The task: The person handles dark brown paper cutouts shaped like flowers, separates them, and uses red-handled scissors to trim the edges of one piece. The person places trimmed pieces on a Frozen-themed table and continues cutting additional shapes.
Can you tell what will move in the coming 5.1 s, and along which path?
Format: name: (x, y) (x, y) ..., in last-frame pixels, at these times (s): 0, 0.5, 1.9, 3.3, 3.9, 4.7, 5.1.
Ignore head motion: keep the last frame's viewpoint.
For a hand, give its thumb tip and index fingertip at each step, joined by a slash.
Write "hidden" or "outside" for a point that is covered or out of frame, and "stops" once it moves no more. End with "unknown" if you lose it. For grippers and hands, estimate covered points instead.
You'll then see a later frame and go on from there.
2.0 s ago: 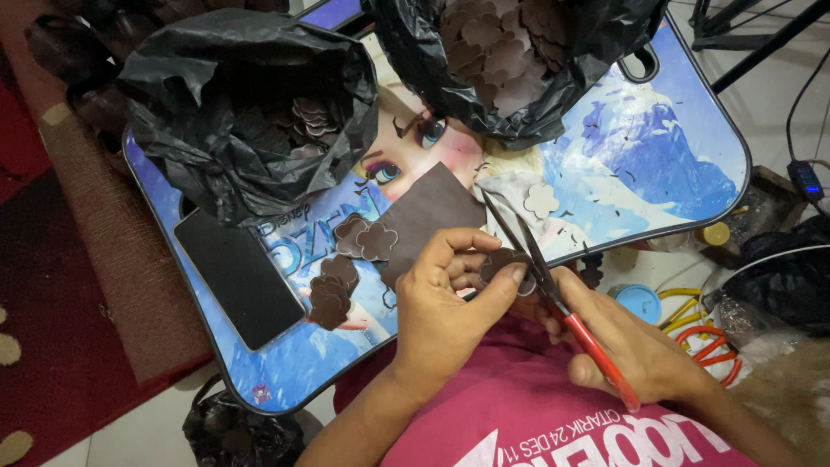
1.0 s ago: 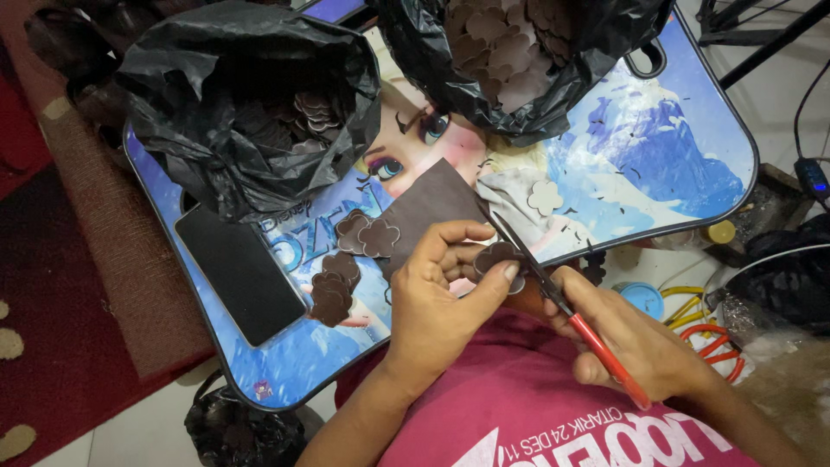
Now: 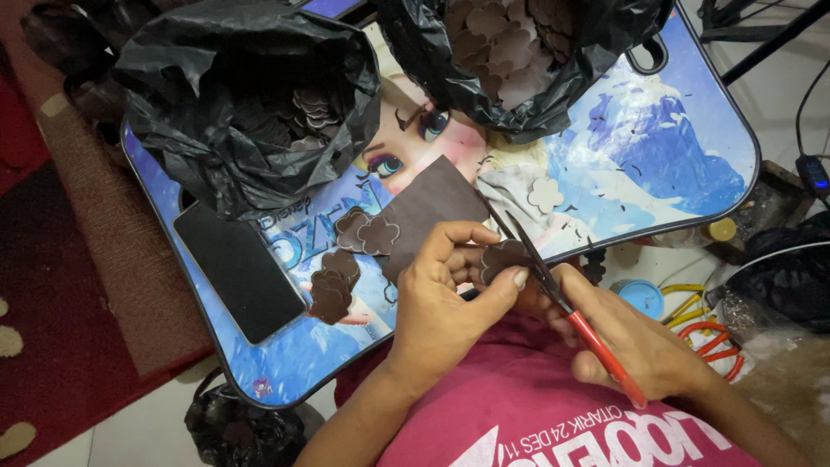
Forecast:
dark brown flower cutout: (504, 261) (502, 257) (507, 255) (522, 272) (529, 269) stops
left hand: (517, 275)/(496, 239) (507, 275)/(490, 232) (505, 266)/(490, 235) (523, 277)/(504, 253) (535, 282)/(507, 260) (528, 264)/(516, 240) (529, 267)/(516, 245)
right hand: (580, 368)/(541, 292) (578, 375)/(554, 303) (578, 374)/(553, 306) (587, 361)/(524, 266) (582, 357)/(523, 275) (577, 352)/(527, 268) (587, 348)/(526, 266)

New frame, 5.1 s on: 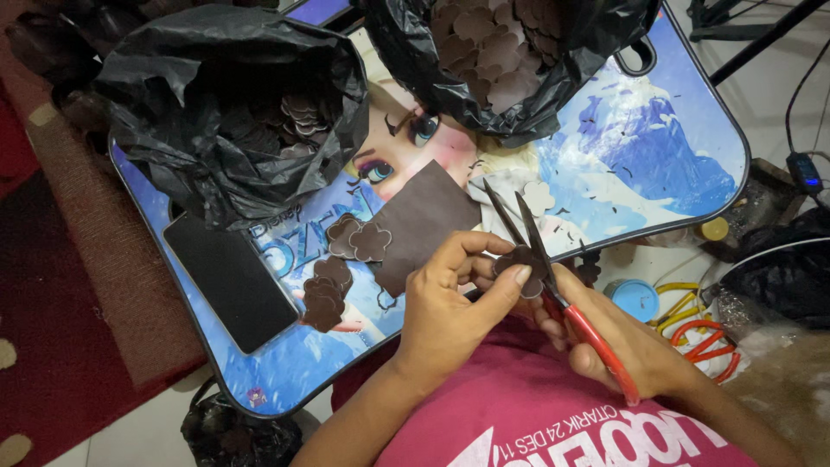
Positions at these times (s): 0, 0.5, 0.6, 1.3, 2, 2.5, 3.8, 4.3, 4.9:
dark brown flower cutout: (520, 270) (511, 272) (508, 272) (498, 259) (496, 261) (491, 258) (492, 255) (494, 258) (490, 252)
left hand: (520, 272)/(508, 250) (507, 271)/(498, 249) (504, 267)/(495, 246) (502, 262)/(488, 217) (503, 265)/(484, 229) (500, 263)/(489, 230) (505, 265)/(482, 230) (505, 273)/(485, 236) (496, 268)/(476, 231)
right hand: (579, 353)/(519, 269) (567, 356)/(535, 296) (570, 358)/(540, 309) (561, 360)/(521, 287) (565, 361)/(539, 290) (565, 366)/(545, 306) (561, 369)/(533, 289) (562, 368)/(527, 279) (570, 371)/(545, 300)

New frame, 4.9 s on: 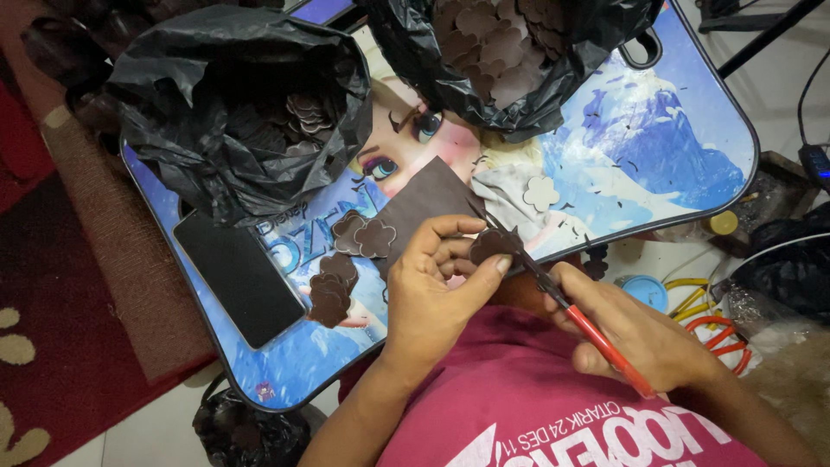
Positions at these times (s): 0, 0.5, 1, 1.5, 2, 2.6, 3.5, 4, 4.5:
dark brown flower cutout: (495, 246) (496, 244) (500, 252) (510, 260) (515, 259) (519, 263) (524, 260) (523, 266) (518, 269)
left hand: (501, 263)/(481, 226) (493, 257)/(469, 223) (498, 259)/(482, 228) (518, 270)/(505, 251) (510, 260)/(510, 246) (513, 263)/(507, 248) (523, 269)/(515, 248) (522, 272)/(514, 248) (513, 272)/(508, 247)
right hand: (577, 365)/(551, 295) (570, 370)/(559, 309) (576, 367)/(540, 306) (586, 354)/(532, 304) (590, 355)/(525, 276) (592, 357)/(523, 278) (576, 354)/(535, 286) (568, 357)/(533, 287) (572, 355)/(544, 296)

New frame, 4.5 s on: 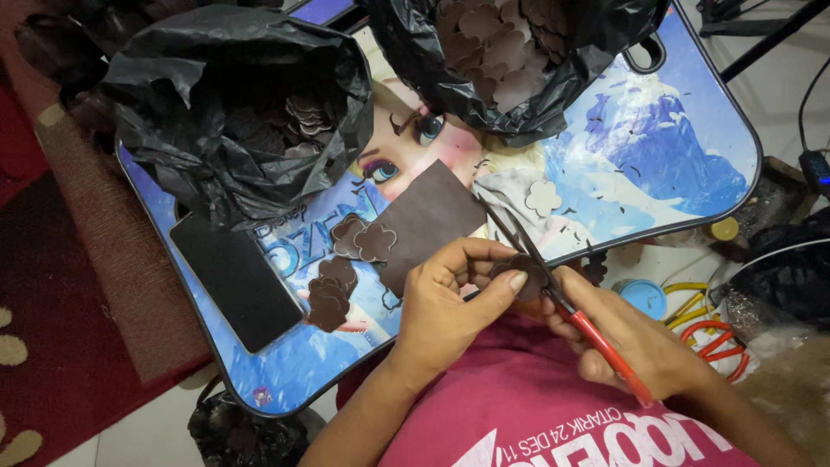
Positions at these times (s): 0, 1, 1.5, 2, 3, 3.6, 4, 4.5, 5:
dark brown flower cutout: (519, 275) (511, 271) (509, 272) (502, 270) (501, 268) (496, 262) (502, 251) stops
left hand: (514, 278)/(509, 252) (517, 274)/(506, 247) (519, 277)/(501, 245) (508, 276)/(493, 241) (509, 278)/(489, 237) (499, 271)/(476, 234) (504, 268)/(476, 228) (509, 277)/(484, 231) (496, 267)/(471, 229)
right hand: (573, 363)/(544, 301) (574, 370)/(528, 277) (575, 373)/(551, 283) (579, 372)/(560, 314) (582, 375)/(554, 307) (587, 381)/(563, 316) (579, 369)/(555, 311) (584, 375)/(552, 310) (579, 381)/(567, 314)

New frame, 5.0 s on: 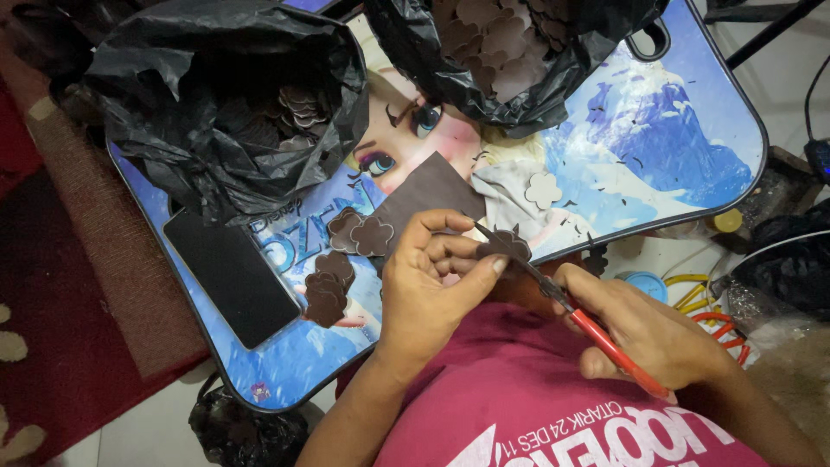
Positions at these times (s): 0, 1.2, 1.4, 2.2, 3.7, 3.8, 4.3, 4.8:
dark brown flower cutout: (503, 248) (523, 264) (523, 266) (521, 266) (511, 262) (512, 257) (512, 260) (502, 260)
left hand: (495, 261)/(469, 222) (514, 264)/(514, 256) (520, 268)/(517, 258) (518, 263)/(515, 251) (505, 258)/(493, 234) (515, 260)/(500, 233) (520, 269)/(506, 240) (507, 269)/(493, 235)
right hand: (580, 375)/(567, 307) (577, 355)/(525, 277) (592, 358)/(521, 273) (580, 360)/(534, 282) (583, 360)/(557, 313) (579, 358)/(551, 307) (579, 363)/(533, 274) (587, 367)/(558, 311)

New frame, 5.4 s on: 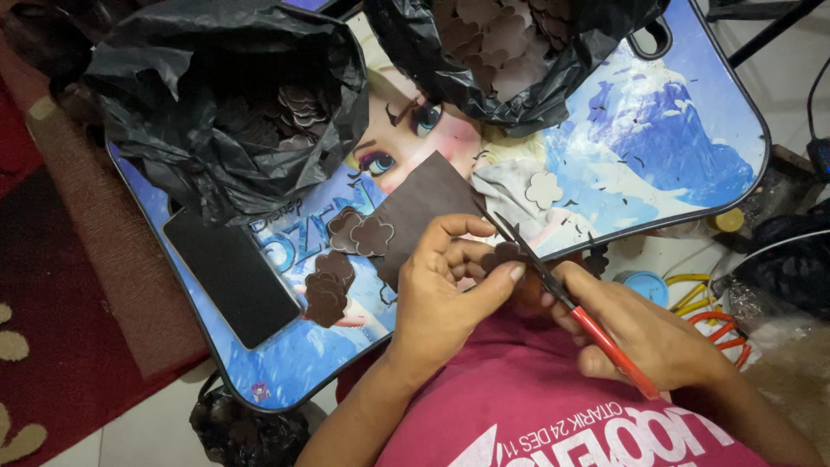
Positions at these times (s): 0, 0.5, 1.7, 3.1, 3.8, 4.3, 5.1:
dark brown flower cutout: (504, 261) (505, 260) (496, 251) (521, 260) (527, 264) (526, 260) (519, 267)
left hand: (512, 271)/(490, 229) (511, 275)/(484, 229) (489, 254)/(451, 222) (511, 259)/(506, 240) (523, 269)/(511, 254) (527, 273)/(512, 253) (523, 277)/(509, 249)
right hand: (577, 367)/(552, 302) (587, 369)/(555, 304) (582, 373)/(566, 312) (596, 360)/(516, 275) (597, 351)/(519, 271) (572, 351)/(538, 292) (569, 361)/(538, 273)

